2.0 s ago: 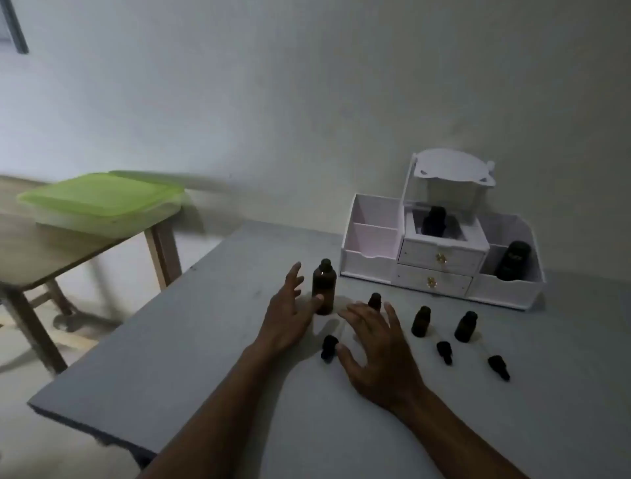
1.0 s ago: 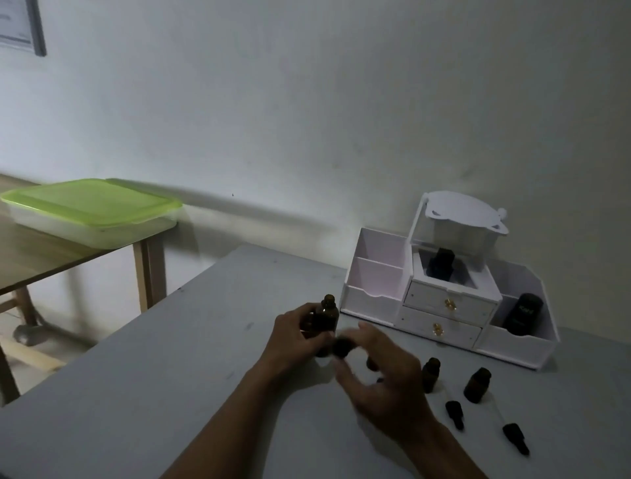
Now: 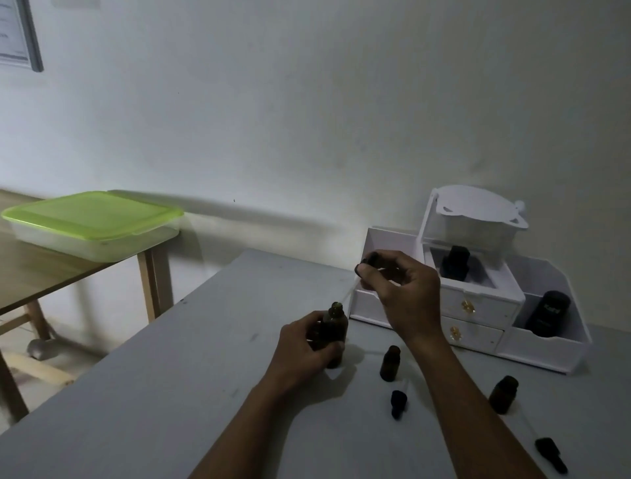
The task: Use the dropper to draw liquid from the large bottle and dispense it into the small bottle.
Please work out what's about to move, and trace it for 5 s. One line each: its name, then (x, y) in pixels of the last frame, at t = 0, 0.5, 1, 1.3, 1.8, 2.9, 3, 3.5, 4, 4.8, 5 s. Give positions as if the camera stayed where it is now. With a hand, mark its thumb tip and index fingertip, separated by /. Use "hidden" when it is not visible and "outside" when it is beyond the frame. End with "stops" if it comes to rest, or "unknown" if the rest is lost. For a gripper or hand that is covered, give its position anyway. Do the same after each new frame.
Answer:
large glass dropper with black cap: (364, 269) (337, 307) (338, 307) (339, 297) (433, 243) (419, 301) (417, 301) (419, 302) (431, 284) (373, 263) (362, 269)
left hand: (341, 342)/(341, 317) (342, 345)/(340, 323) (342, 343)/(340, 322) (340, 346)/(340, 325) (327, 317)/(311, 294) (397, 370)/(394, 349) (398, 371)/(396, 350) (397, 370)/(395, 351) (397, 372)/(386, 340) (330, 332)/(330, 317) (336, 340)/(333, 318)
right hand: (362, 265)/(365, 258) (334, 291)/(334, 284) (337, 293)/(336, 291) (339, 284)/(339, 282) (437, 226)/(438, 225) (415, 287)/(415, 285) (412, 288)/(413, 287) (414, 286)/(418, 290) (429, 268)/(430, 266) (370, 248)/(372, 248) (360, 254)/(361, 255)

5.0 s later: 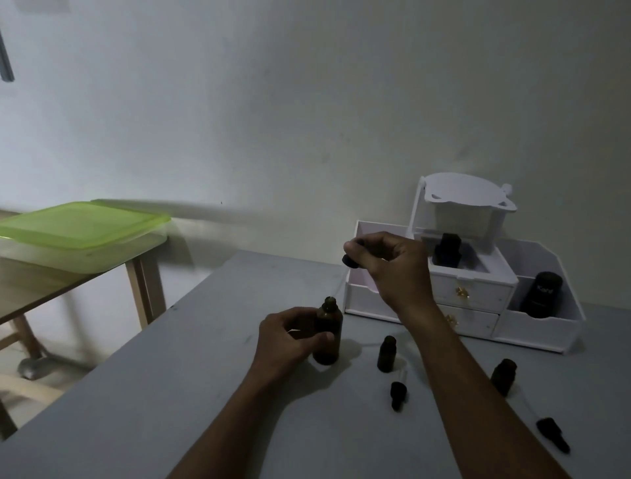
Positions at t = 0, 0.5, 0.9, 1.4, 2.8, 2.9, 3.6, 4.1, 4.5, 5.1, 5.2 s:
large glass dropper with black cap: (352, 260) (332, 302) (332, 302) (331, 289) (409, 291) (407, 293) (412, 283) (407, 238) (365, 255) (331, 305) (330, 306)
left hand: (331, 334)/(326, 313) (332, 338)/(327, 315) (332, 338)/(327, 317) (331, 340)/(327, 318) (393, 358)/(391, 338) (392, 358)/(392, 338) (394, 360)/(388, 336) (320, 301)/(318, 289) (324, 328)/(327, 312) (326, 334)/(330, 316) (327, 334)/(330, 317)
right hand: (349, 245)/(350, 246) (327, 288)/(328, 286) (327, 286)/(329, 287) (324, 276)/(326, 273) (401, 277)/(402, 275) (400, 279)/(402, 279) (405, 266)/(407, 266) (406, 222)/(410, 216) (363, 240)/(365, 237) (323, 290)/(325, 285) (323, 291)/(325, 287)

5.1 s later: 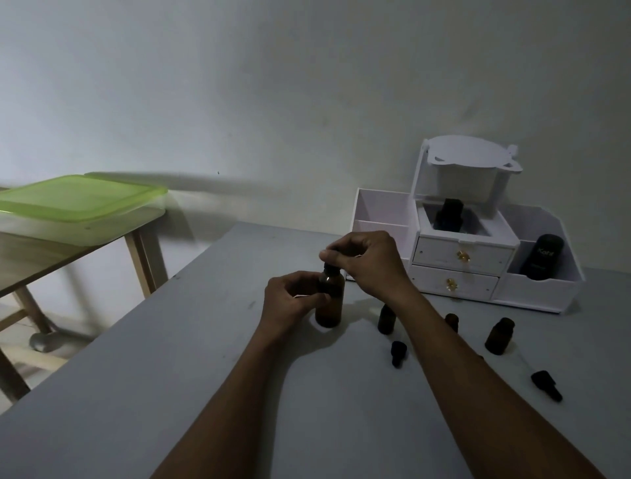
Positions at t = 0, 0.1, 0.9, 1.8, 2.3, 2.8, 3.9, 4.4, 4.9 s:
large glass dropper with black cap: (332, 267) (332, 268) (331, 249) (428, 233) (412, 251) (403, 259) (376, 205) (360, 219) (332, 266)
left hand: (328, 295)/(331, 278) (329, 294)/(331, 279) (326, 292)/(329, 276) (405, 317)/(386, 289) (394, 318)/(388, 297) (393, 318)/(388, 299) (329, 286)/(318, 260) (330, 301)/(331, 275) (330, 298)/(330, 274)
right hand: (324, 252)/(326, 248) (325, 253)/(326, 249) (323, 236)/(326, 233) (425, 217)/(425, 212) (407, 235)/(406, 233) (398, 245)/(400, 247) (374, 188)/(375, 184) (356, 203)/(358, 201) (324, 254)/(326, 247)

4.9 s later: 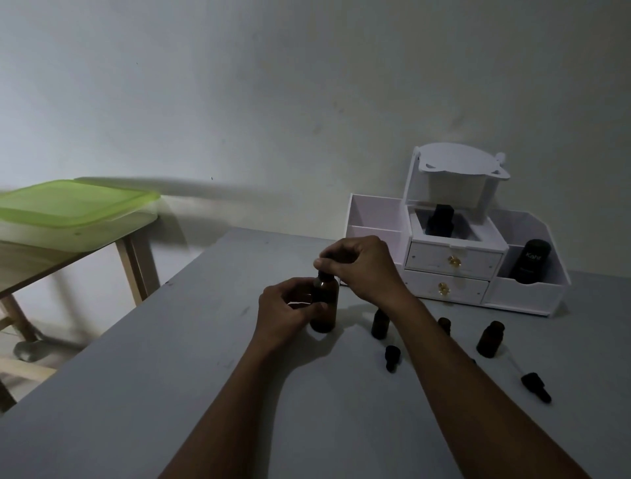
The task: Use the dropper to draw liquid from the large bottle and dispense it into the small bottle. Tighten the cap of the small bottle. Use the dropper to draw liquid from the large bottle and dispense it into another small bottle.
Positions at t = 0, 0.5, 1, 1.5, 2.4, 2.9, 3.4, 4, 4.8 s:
small black dropper cap: (392, 356) (392, 356) (395, 353) (396, 283) (383, 305) (384, 303) (382, 304) (382, 302) hidden
left hand: (324, 304)/(324, 280) (320, 272)/(317, 269) (373, 319)/(372, 291) (385, 323)/(380, 299) (382, 324)/(381, 306) (382, 323)/(384, 308) (383, 322)/(383, 305) (384, 325)/(379, 301) (334, 311)/(330, 281)
right hand: (318, 260)/(320, 253) (380, 292)/(366, 274) (392, 361)/(379, 352) (398, 278)/(401, 267) (382, 308)/(376, 285) (373, 304)/(375, 282) (384, 305)/(376, 282) (379, 307)/(377, 282) (325, 258)/(327, 247)

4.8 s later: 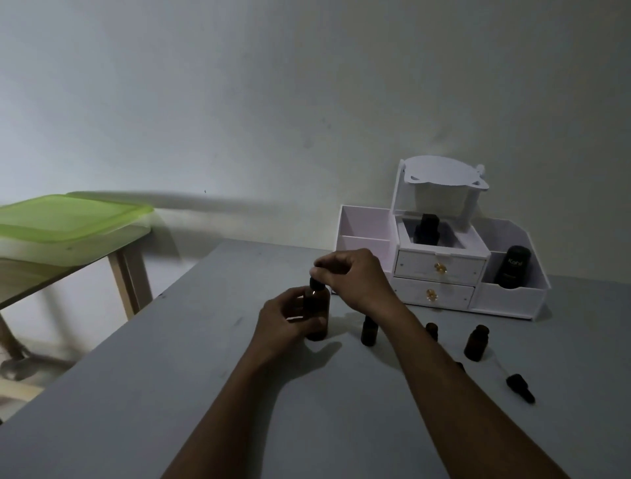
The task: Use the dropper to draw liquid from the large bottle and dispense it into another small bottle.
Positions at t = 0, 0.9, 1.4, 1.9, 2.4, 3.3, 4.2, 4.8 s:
large glass dropper with black cap: (317, 281) (317, 271) (390, 215) (473, 273) (458, 286) (453, 288) (366, 227) (328, 247)
left hand: (323, 320)/(319, 290) (316, 326)/(313, 297) (323, 284)/(316, 274) (435, 337)/(410, 300) (432, 345)/(426, 322) (430, 344)/(423, 321) (311, 311)/(313, 288) (315, 320)/(316, 294)
right hand: (314, 268)/(316, 258) (314, 257)/(314, 254) (391, 200)/(391, 196) (471, 256)/(474, 253) (456, 269)/(455, 266) (452, 273)/(454, 269) (367, 215)/(370, 209) (327, 237)/(328, 231)

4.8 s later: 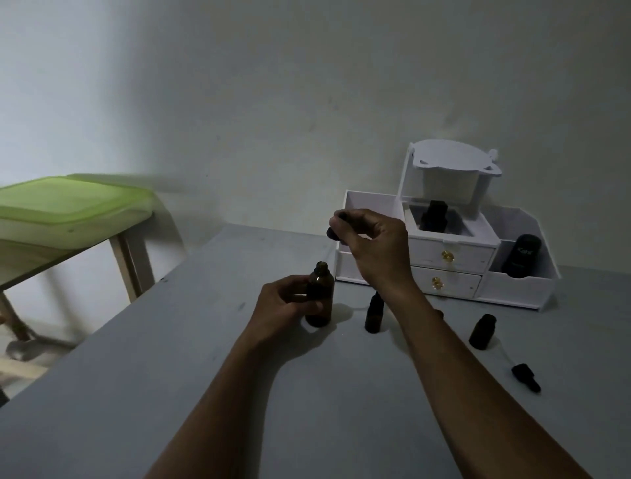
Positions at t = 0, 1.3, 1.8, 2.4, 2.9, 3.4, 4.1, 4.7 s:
large glass dropper with black cap: (335, 232) (326, 252) (416, 197) (491, 266) (476, 279) (467, 281) (486, 243) (367, 219)
left hand: (320, 307)/(322, 280) (319, 308)/(318, 282) (301, 277)/(294, 263) (442, 330)/(424, 300) (441, 333)/(436, 311) (439, 333)/(434, 311) (416, 294)/(409, 266) (318, 300)/(312, 268)
right hand: (334, 221)/(335, 215) (322, 240)/(325, 236) (422, 180)/(422, 180) (495, 250)/(500, 243) (476, 260)/(482, 257) (469, 264)/(468, 265) (493, 225)/(496, 221) (370, 205)/(371, 200)

